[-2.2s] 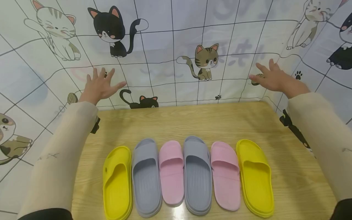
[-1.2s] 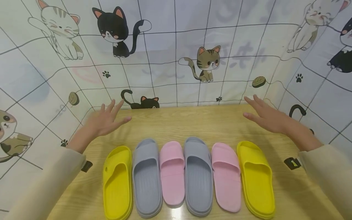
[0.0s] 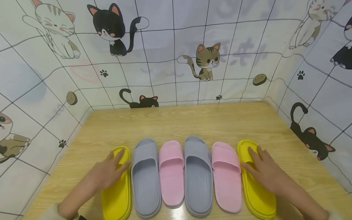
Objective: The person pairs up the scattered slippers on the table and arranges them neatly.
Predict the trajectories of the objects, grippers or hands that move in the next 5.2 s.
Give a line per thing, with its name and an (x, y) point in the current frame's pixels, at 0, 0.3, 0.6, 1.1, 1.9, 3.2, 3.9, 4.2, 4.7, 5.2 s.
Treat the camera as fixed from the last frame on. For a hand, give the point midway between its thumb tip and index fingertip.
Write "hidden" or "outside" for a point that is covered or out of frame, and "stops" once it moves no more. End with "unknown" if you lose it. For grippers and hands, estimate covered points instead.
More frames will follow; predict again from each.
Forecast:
yellow slipper: (117, 183) (116, 181) (116, 176) (118, 165) (118, 148) (120, 129) (119, 127) (120, 126) (121, 124) (121, 124)
yellow slipper: (257, 178) (257, 173) (256, 167) (254, 156) (254, 138) (256, 124) (256, 120) stops
left hand: (128, 155) (128, 154) (128, 150) (128, 142) (128, 127) (129, 114) (127, 116) (127, 120) stops
right hand: (247, 156) (248, 151) (247, 146) (246, 137) (250, 122) (253, 113) (253, 110) (255, 112) (254, 115) (254, 117)

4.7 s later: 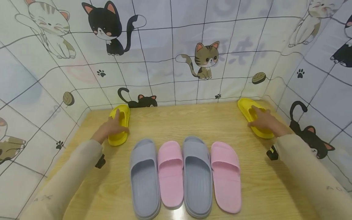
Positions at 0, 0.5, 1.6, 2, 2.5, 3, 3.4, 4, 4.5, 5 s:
yellow slipper: (119, 125) (119, 125) (129, 124) (135, 124) (142, 123) (148, 123) (155, 123) (162, 123) (168, 122) (173, 122)
left hand: (125, 120) (126, 121) (136, 119) (142, 118) (149, 117) (156, 116) (162, 117) (171, 116) (176, 116) (181, 114)

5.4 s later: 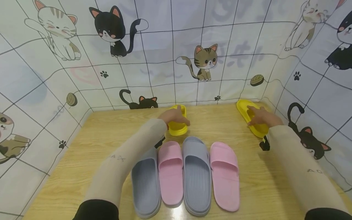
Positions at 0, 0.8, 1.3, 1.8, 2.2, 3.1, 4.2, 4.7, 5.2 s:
yellow slipper: (178, 120) (193, 120) (200, 120) (204, 120) (209, 120) (219, 120) (235, 120) stops
left hand: (186, 114) (201, 114) (209, 114) (214, 114) (219, 115) (226, 118) (238, 123) (239, 123) (231, 118)
right hand: (251, 116) (251, 115) (251, 115) (251, 115) (251, 115) (252, 115) (253, 114) (255, 114) (242, 106)

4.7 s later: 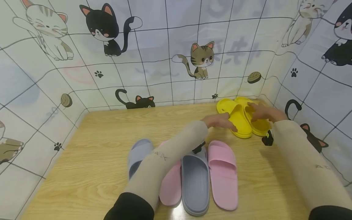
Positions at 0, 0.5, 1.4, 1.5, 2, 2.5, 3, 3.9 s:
pink slipper: (172, 177) (172, 177) (172, 177) (172, 177) (167, 173) (168, 172) (167, 164) (167, 156)
pink slipper: (223, 174) (223, 174) (223, 174) (223, 174) (224, 175) (224, 173) (223, 163) (219, 153)
left hand: (236, 122) (228, 117) (177, 131) (177, 135) (176, 153) (173, 153) (172, 146) (171, 142)
right hand: (252, 112) (239, 104) (215, 140) (215, 145) (220, 154) (220, 154) (218, 145) (215, 137)

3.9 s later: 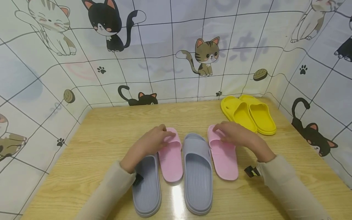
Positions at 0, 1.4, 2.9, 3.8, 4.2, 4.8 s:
pink slipper: (171, 155) (170, 150) (170, 143) (171, 135) (172, 132) (174, 127)
pink slipper: (223, 152) (222, 150) (221, 144) (219, 132) (218, 127) (217, 123)
left hand: (174, 140) (179, 157) (179, 151) (179, 140) unknown
right hand: (219, 135) (217, 155) (216, 150) (214, 136) (213, 131) (212, 126)

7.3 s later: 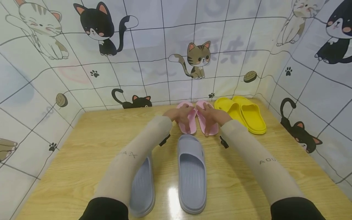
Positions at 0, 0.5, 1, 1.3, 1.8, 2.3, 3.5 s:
left hand: (194, 119) (195, 119) (195, 120) (195, 119) (194, 116) (171, 118) (145, 153)
right hand: (203, 120) (202, 120) (203, 120) (203, 120) (202, 120) (192, 120) (187, 153)

